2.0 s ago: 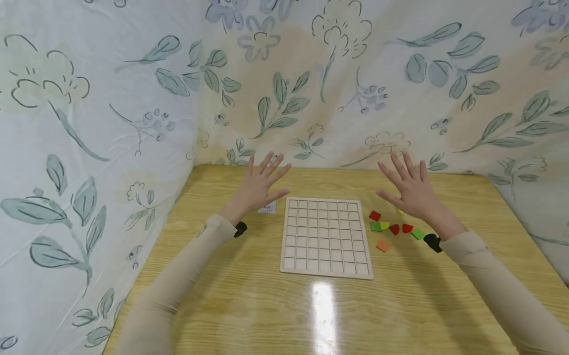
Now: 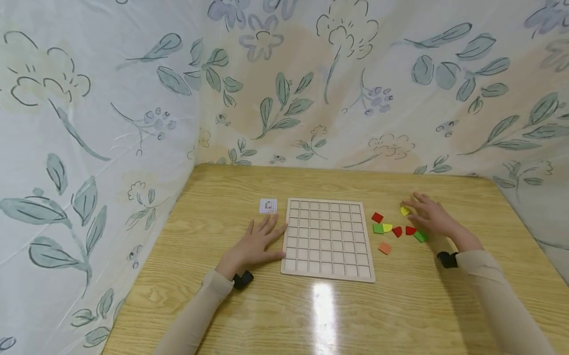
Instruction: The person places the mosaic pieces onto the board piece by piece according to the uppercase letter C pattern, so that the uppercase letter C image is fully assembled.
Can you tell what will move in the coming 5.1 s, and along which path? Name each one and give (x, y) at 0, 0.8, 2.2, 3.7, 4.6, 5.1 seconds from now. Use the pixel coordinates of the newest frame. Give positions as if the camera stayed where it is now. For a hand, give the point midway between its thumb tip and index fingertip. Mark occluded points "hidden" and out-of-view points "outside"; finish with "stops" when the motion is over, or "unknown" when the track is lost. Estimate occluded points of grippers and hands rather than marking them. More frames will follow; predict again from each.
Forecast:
yellow quarter-circle mosaic piece: (405, 210) (405, 210) (399, 208) (364, 205) (333, 205) (324, 207)
right hand: (408, 210) (410, 211) (406, 208) (370, 207) (338, 206) (329, 209)

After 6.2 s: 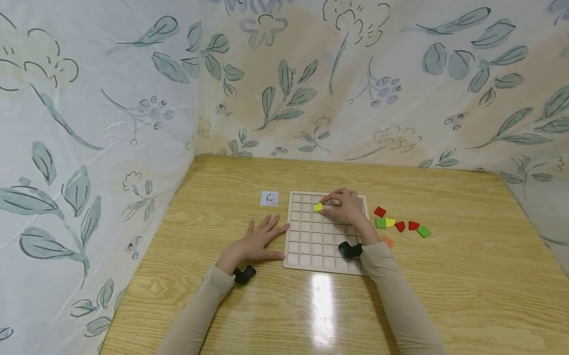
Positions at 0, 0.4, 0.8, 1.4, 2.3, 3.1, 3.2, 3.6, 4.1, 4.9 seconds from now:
right hand: (323, 207) (323, 207) (323, 207) (331, 206) (361, 208) (384, 207) stops

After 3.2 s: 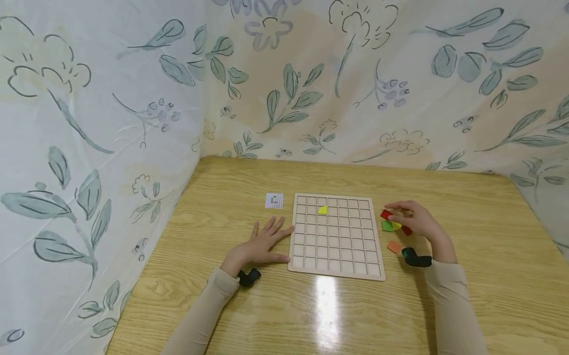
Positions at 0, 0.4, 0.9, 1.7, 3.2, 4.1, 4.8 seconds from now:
red square mosaic piece: (385, 214) (386, 214) (385, 214) (385, 213) (382, 210) (359, 209) (339, 208)
right hand: (391, 212) (391, 213) (390, 214) (391, 213) (388, 210) (364, 211) (345, 209)

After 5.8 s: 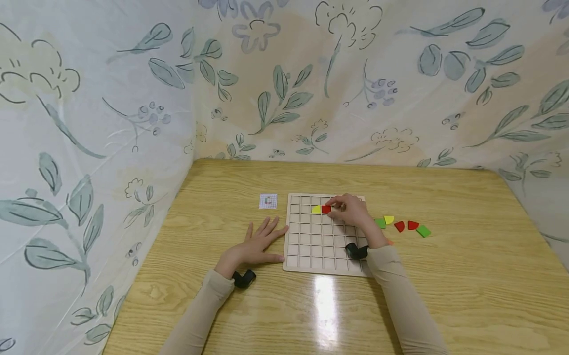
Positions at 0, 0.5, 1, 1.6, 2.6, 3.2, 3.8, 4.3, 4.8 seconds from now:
right hand: (330, 211) (331, 211) (337, 211) (354, 214) (381, 217) (389, 221) stops

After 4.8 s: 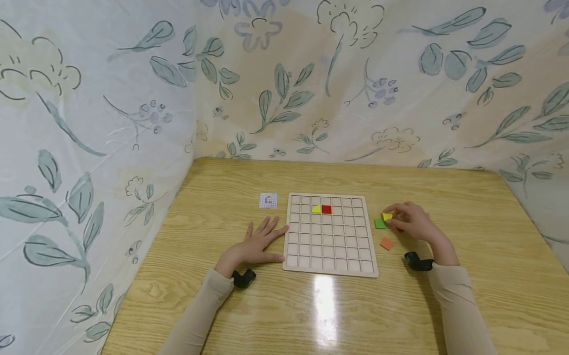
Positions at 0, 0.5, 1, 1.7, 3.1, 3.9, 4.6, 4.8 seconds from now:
yellow quarter-circle mosaic piece: (387, 216) (379, 214) (367, 213) (350, 211) (341, 210) (340, 209) stops
right hand: (389, 218) (381, 216) (369, 216) (351, 214) (345, 211) (346, 211) (341, 208) (341, 209)

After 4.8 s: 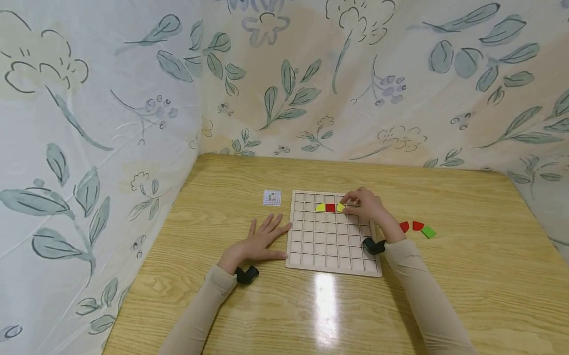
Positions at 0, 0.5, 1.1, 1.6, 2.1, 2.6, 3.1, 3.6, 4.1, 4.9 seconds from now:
right hand: (345, 208) (345, 209) (345, 210) (352, 212) (365, 216) (383, 220) (390, 224) (390, 226) (391, 224) (389, 220)

